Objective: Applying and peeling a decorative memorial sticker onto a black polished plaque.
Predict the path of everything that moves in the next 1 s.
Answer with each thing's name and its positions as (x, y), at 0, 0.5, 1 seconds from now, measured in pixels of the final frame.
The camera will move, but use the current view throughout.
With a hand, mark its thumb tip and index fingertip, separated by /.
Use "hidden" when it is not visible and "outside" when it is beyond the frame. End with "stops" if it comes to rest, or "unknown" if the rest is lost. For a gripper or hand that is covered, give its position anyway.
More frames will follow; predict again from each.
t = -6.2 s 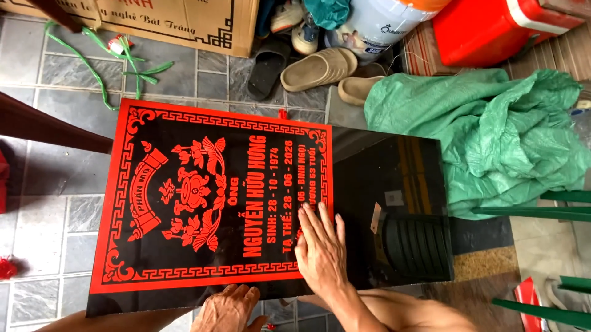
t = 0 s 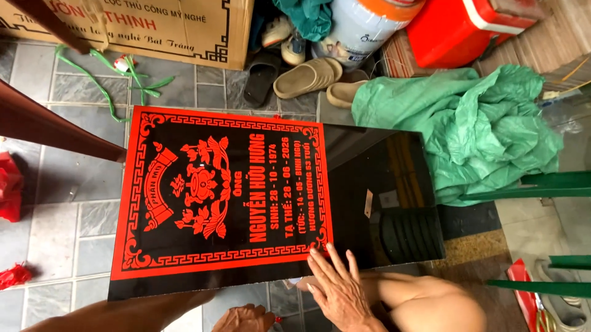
right hand: (310, 288)/(311, 259) (327, 277)/(331, 251) (324, 279)/(329, 253)

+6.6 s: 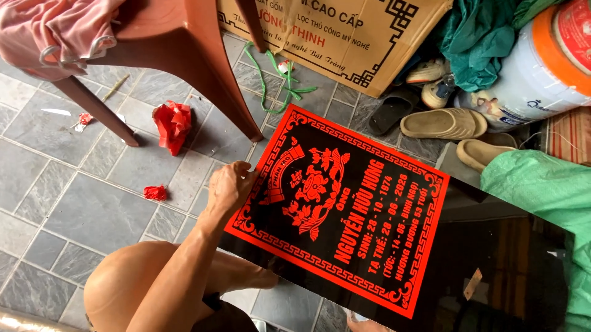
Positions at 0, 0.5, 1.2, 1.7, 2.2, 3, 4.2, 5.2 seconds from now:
left hand: (256, 171)/(249, 165) (254, 169)/(251, 171) (229, 191)/(215, 162) outside/(316, 301) outside/(313, 300) (283, 290)/(290, 305) (285, 292)/(289, 303) (311, 330)/(302, 312)

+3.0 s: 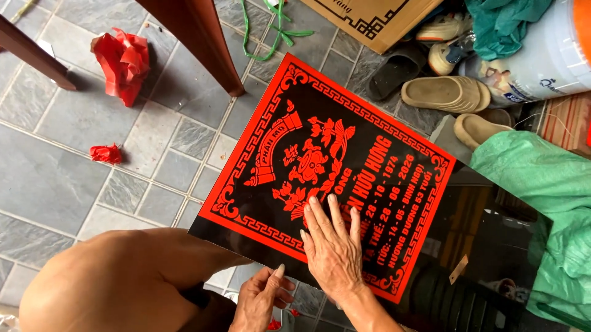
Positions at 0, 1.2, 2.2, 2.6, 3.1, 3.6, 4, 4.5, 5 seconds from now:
left hand: (279, 270)/(286, 284) (278, 268)/(282, 279) (312, 314)/(300, 294) (351, 210)/(338, 171) (371, 186)/(354, 149) (372, 185)/(354, 150) (373, 198)/(354, 160) (338, 298)/(339, 266) (346, 296)/(347, 264)
right hand: (303, 236)/(308, 207) (314, 201)/(336, 170) (326, 216)/(339, 188) (368, 218)/(387, 196) (361, 222)/(388, 199) (360, 222)/(388, 199) (359, 224)/(389, 203) (424, 244)/(447, 231) (460, 262)/(468, 262)

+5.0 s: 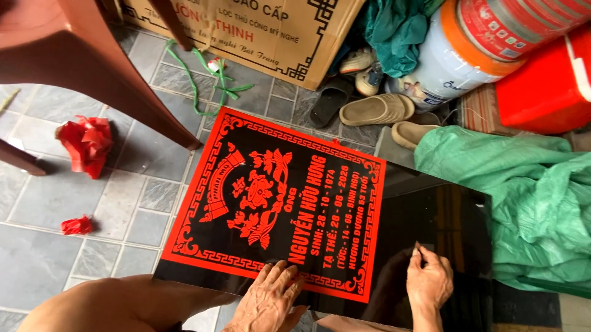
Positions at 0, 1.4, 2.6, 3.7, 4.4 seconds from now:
small metal razor blade: (417, 253) (376, 235) (288, 201) (292, 205) (285, 210)
left hand: (304, 310)/(302, 279) (296, 300)/(289, 263) (290, 299)/(284, 262) stops
right hand: (414, 254)/(423, 252) (374, 243)/(374, 238) (286, 200)/(290, 209) (291, 205)/(292, 213) (285, 209)/(288, 217)

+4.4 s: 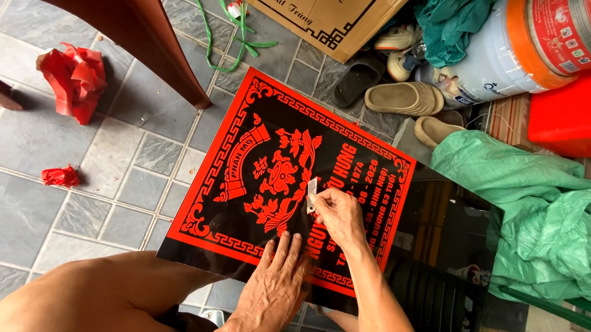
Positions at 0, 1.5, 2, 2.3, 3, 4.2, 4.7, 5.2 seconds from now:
small metal razor blade: (311, 196) (304, 192) (306, 189) (309, 177) (310, 148) (312, 136) (321, 139) (325, 140)
left hand: (306, 290)/(305, 254) (303, 287)/(305, 249) (303, 290)/(304, 252) (304, 287)/(303, 252) (307, 272)/(309, 253) (309, 276)/(309, 251) stops
right hand: (313, 195)/(314, 203) (302, 192)/(305, 203) (305, 188)/(307, 198) (308, 178)/(308, 187) (310, 149)/(318, 155) (313, 137)/(320, 147) (321, 139)/(327, 147) (325, 137)/(329, 145)

